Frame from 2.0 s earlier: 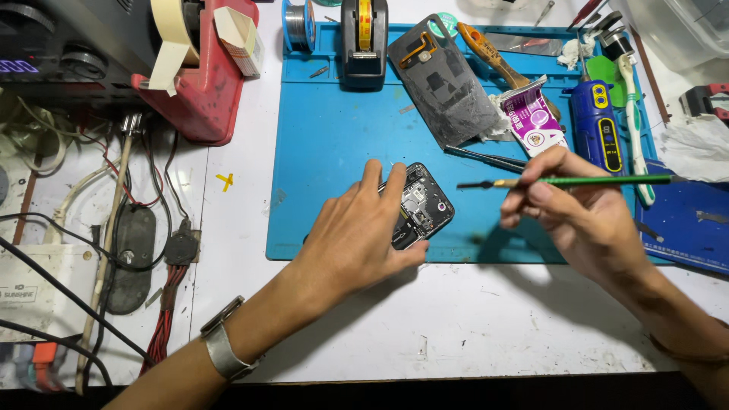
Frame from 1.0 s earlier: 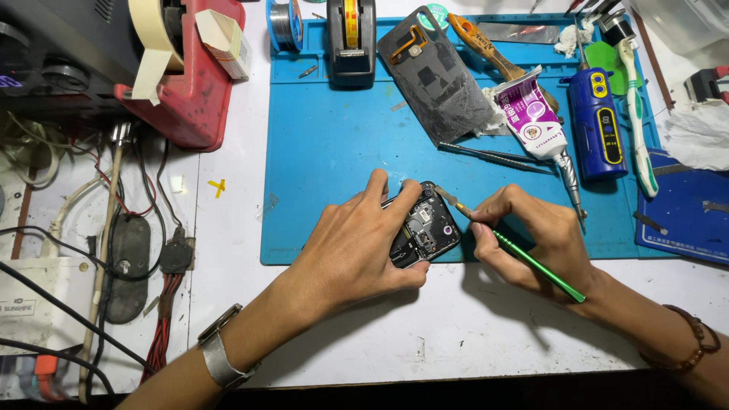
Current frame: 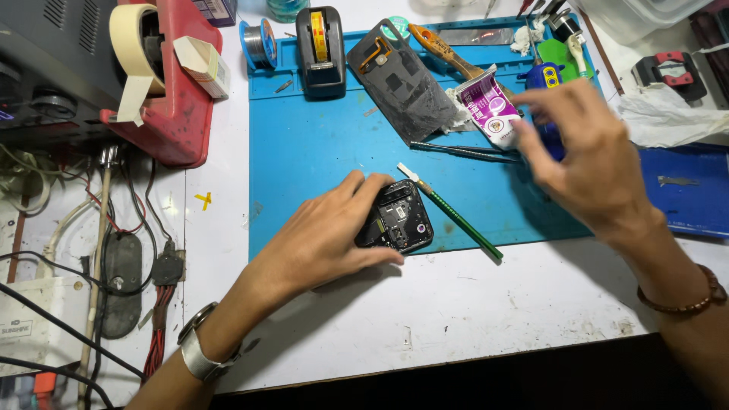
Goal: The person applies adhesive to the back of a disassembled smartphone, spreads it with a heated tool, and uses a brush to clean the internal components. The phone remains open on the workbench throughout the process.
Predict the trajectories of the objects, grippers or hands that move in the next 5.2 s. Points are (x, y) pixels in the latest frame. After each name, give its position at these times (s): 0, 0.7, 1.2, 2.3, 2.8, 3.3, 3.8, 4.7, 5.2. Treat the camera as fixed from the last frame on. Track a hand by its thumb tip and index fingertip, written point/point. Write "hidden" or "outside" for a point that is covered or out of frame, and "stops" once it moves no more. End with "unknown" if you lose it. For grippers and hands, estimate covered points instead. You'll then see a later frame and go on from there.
opened black smartphone: (374, 222) (370, 221) (370, 228) (374, 241) stops
blue electric rotary tool: (548, 105) (588, 111) (495, 180) (487, 191) (489, 185) stops
left hand: (405, 264)/(392, 188) (374, 174)/(356, 177) (376, 171)/(378, 179) (380, 176)/(377, 183) (377, 173)/(373, 182) (379, 175)/(378, 182) stops
right hand: (517, 127)/(519, 99) (563, 127)/(582, 74) (479, 201)/(470, 161) (467, 210)/(464, 166) (471, 206)/(464, 168) (473, 207)/(465, 166) (472, 208)/(465, 164) (473, 210)/(467, 169) (473, 211)/(465, 172)

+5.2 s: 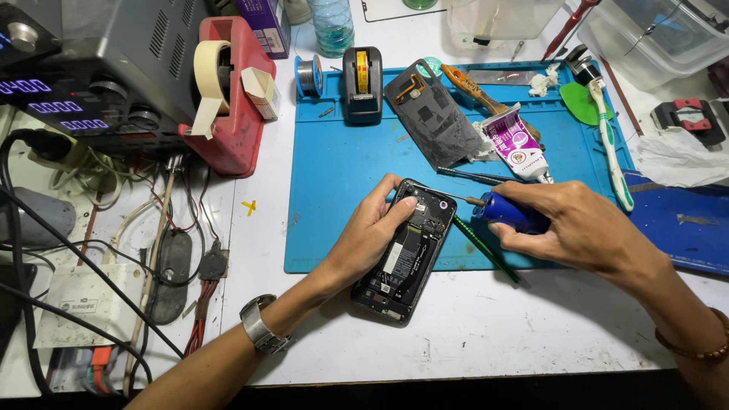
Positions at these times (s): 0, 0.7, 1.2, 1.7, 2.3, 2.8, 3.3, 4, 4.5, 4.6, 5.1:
opened black smartphone: (403, 251) (403, 248) (404, 244) (404, 245) (402, 247) (404, 245) (404, 245) (384, 199) (301, 143) (303, 144) (298, 149)
blue electric rotary tool: (516, 214) (521, 218) (517, 211) (515, 216) (513, 213) (511, 216) (538, 190) (593, 164) stops
left hand: (415, 198)/(413, 206) (411, 196)/(406, 203) (405, 194)/(394, 202) (405, 194)/(395, 201) (408, 195)/(397, 204) (407, 195)/(399, 203) (423, 223)/(415, 199) (384, 169)/(371, 156) (288, 119)/(293, 100) (286, 118)/(300, 105) (270, 115)/(318, 116)
right hand: (496, 235)/(489, 199) (500, 240)/(493, 207) (497, 231)/(493, 190) (494, 236)/(490, 200) (491, 233)/(487, 192) (490, 237)/(486, 194) (515, 205)/(514, 183) (564, 157)/(606, 123) (567, 140)/(589, 150) (565, 138)/(573, 170) (537, 162)/(531, 156)

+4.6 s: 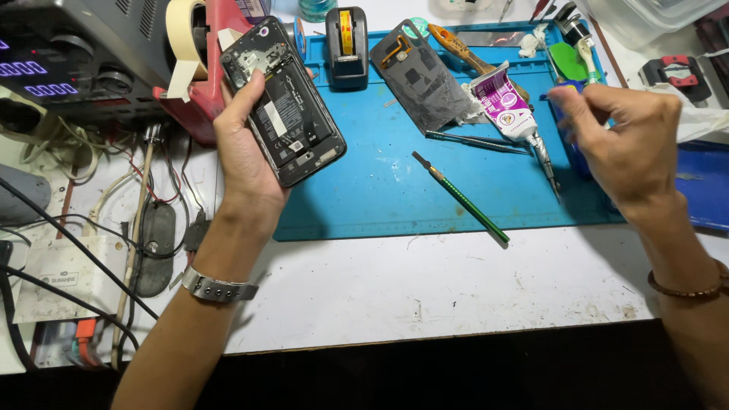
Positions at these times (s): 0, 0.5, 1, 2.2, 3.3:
opened black smartphone: (284, 102) (277, 105) (343, 151) (358, 157) (357, 160)
purple and white glue tube: (503, 102) (503, 102) (503, 102) (521, 98) (517, 77)
left hand: (264, 72)/(279, 61) (246, 66)/(298, 69) (352, 139)/(350, 96) (328, 94)/(374, 75) (329, 97)/(395, 121)
right hand: (552, 92)/(561, 126) (524, 118)/(518, 112) (543, 98)/(535, 77) (541, 95)/(533, 71) (539, 109)/(510, 70)

